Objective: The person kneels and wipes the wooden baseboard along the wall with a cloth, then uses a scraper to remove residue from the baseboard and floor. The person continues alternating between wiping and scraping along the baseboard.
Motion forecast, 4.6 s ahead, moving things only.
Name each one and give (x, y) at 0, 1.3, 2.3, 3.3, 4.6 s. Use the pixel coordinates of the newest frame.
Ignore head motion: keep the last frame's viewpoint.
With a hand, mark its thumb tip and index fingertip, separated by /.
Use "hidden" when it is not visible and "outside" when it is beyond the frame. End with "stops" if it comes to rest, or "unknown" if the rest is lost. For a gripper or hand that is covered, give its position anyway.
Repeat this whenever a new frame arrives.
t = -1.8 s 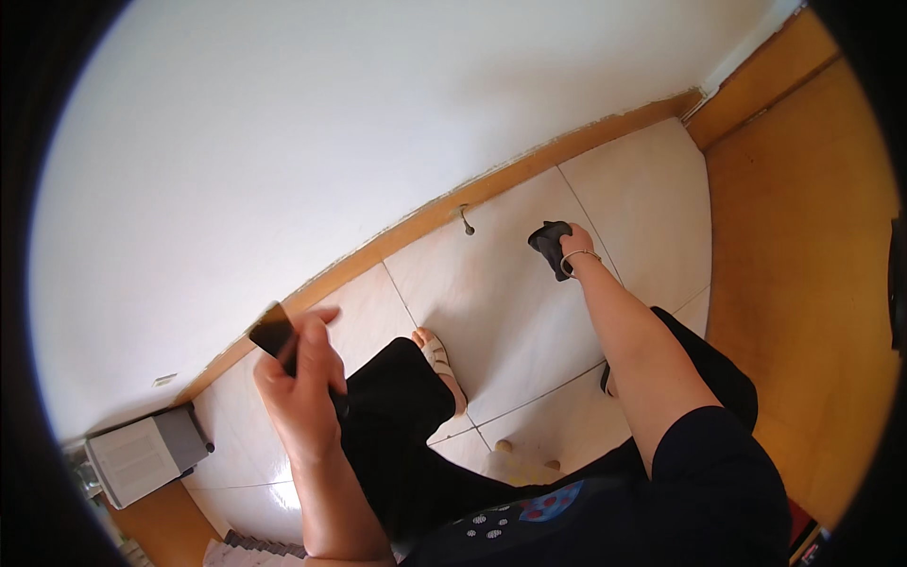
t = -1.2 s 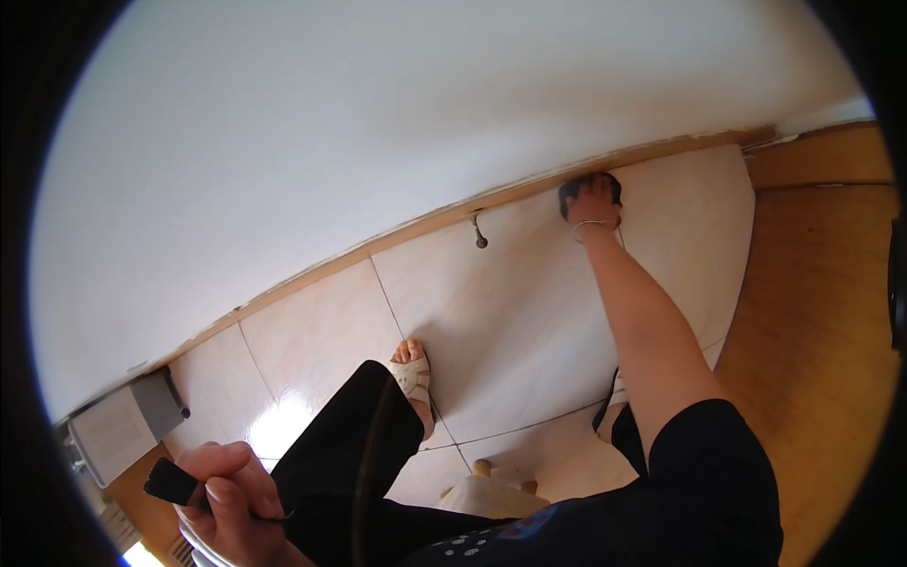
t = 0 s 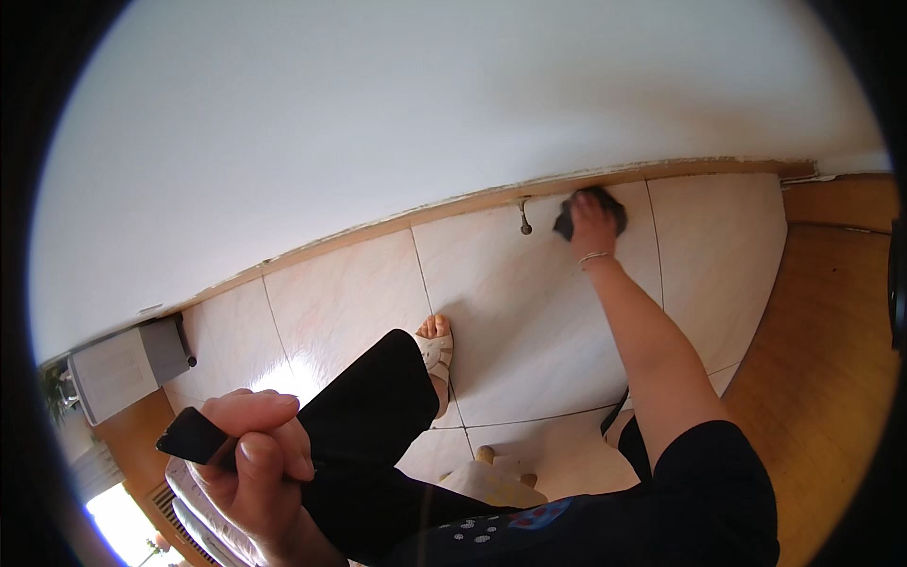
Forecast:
dark gray and yellow cloth: (590, 211) (593, 178) (559, 187) (295, 268) (304, 285)
black-handled metal scraper: (224, 451) (229, 498) (164, 470) (161, 483) (162, 470)
left hand: (245, 436)/(283, 406) (255, 493)/(284, 456) (148, 451)/(159, 436) (156, 473)/(168, 458) (154, 458)/(170, 442)
right hand: (577, 216)/(577, 201) (602, 167)/(636, 164) (572, 175)/(592, 171) (293, 256)/(317, 233) (305, 273)/(312, 256)

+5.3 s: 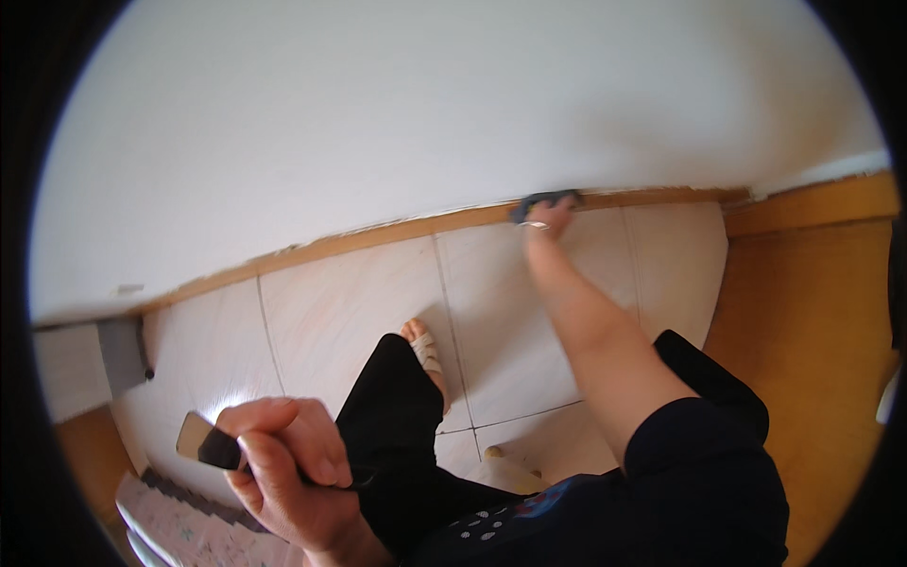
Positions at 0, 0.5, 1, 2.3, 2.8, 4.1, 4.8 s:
dark gray and yellow cloth: (543, 204) (648, 210) (680, 197) (730, 191) (722, 194) (682, 199) (663, 189)
black-handled metal scraper: (238, 454) (375, 381) (428, 313) (742, 101) (731, 101) (691, 70) (694, 74)
left hand: (237, 434)/(285, 414) (381, 327)/(386, 307) (444, 268)/(436, 265) (748, 82)/(707, 76) (740, 81)/(701, 85) (702, 49)/(671, 52) (707, 50)/(672, 51)
right hand: (544, 202)/(569, 194) (662, 205)/(671, 204) (683, 190)/(697, 188) (735, 193)/(744, 189) (725, 195)/(734, 190) (688, 203)/(690, 196) (664, 198)/(665, 191)

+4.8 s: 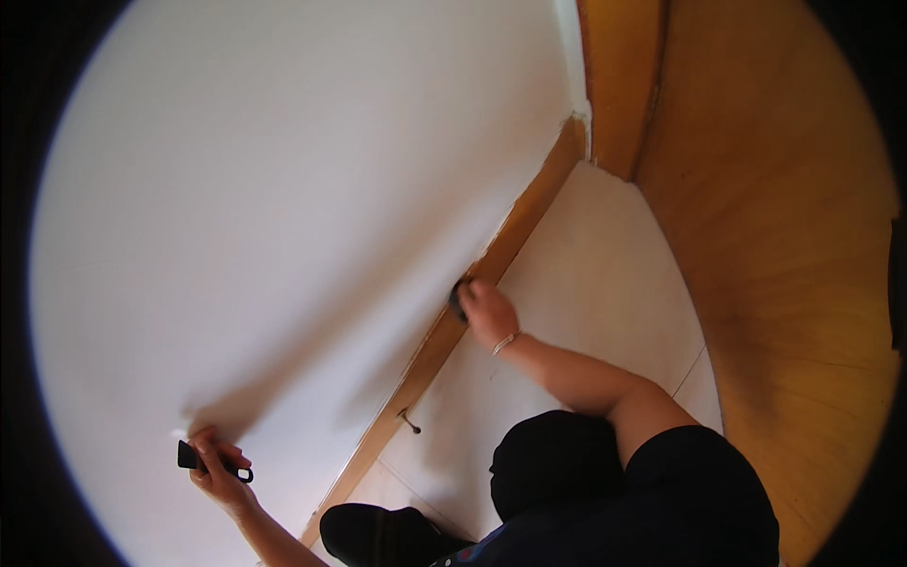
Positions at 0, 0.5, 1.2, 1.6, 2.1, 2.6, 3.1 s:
dark gray and yellow cloth: (461, 298) (560, 177) (471, 286) (568, 164) (448, 343) (561, 156) (484, 292)
left hand: (194, 440)/(210, 430) (188, 442)/(205, 438) (186, 436)/(208, 446) (184, 447)/(210, 455) (183, 446)/(202, 440) (184, 446)/(207, 452) (185, 451)/(202, 444)
right hand: (470, 303)/(466, 294) (560, 171)/(573, 156) (472, 302)/(483, 271) (569, 159)/(579, 151) (453, 337)/(465, 325) (566, 148)/(573, 137) (488, 276)/(493, 275)

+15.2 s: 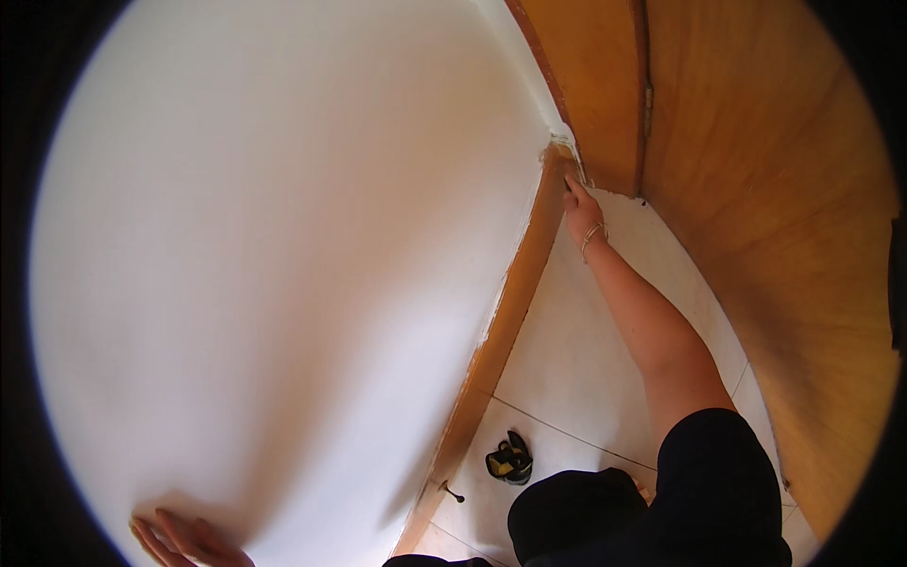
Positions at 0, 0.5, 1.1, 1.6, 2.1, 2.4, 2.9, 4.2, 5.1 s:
dark gray and yellow cloth: (510, 459) (510, 459) (499, 467) (593, 256) (561, 165) (551, 207) (559, 186) (513, 330) (495, 395)
black-handled metal scraper: (570, 183) (525, 371) (394, 555) outside outside outside hidden outside outside
left hand: (180, 523)/(152, 517) (189, 526)/(161, 518) (369, 543)/(391, 526) outside/(200, 556) outside (175, 566)/(198, 558) outside/(199, 566) outside/(200, 561) (184, 566)/(196, 555)
right hand: (563, 197)/(563, 180) (531, 385)/(525, 371) (511, 473)/(497, 464) (578, 254)/(594, 248) (545, 184)/(556, 161) (541, 220)/(553, 199) (544, 197)/(560, 176) (503, 340)/(517, 316) (492, 395)/(494, 381)

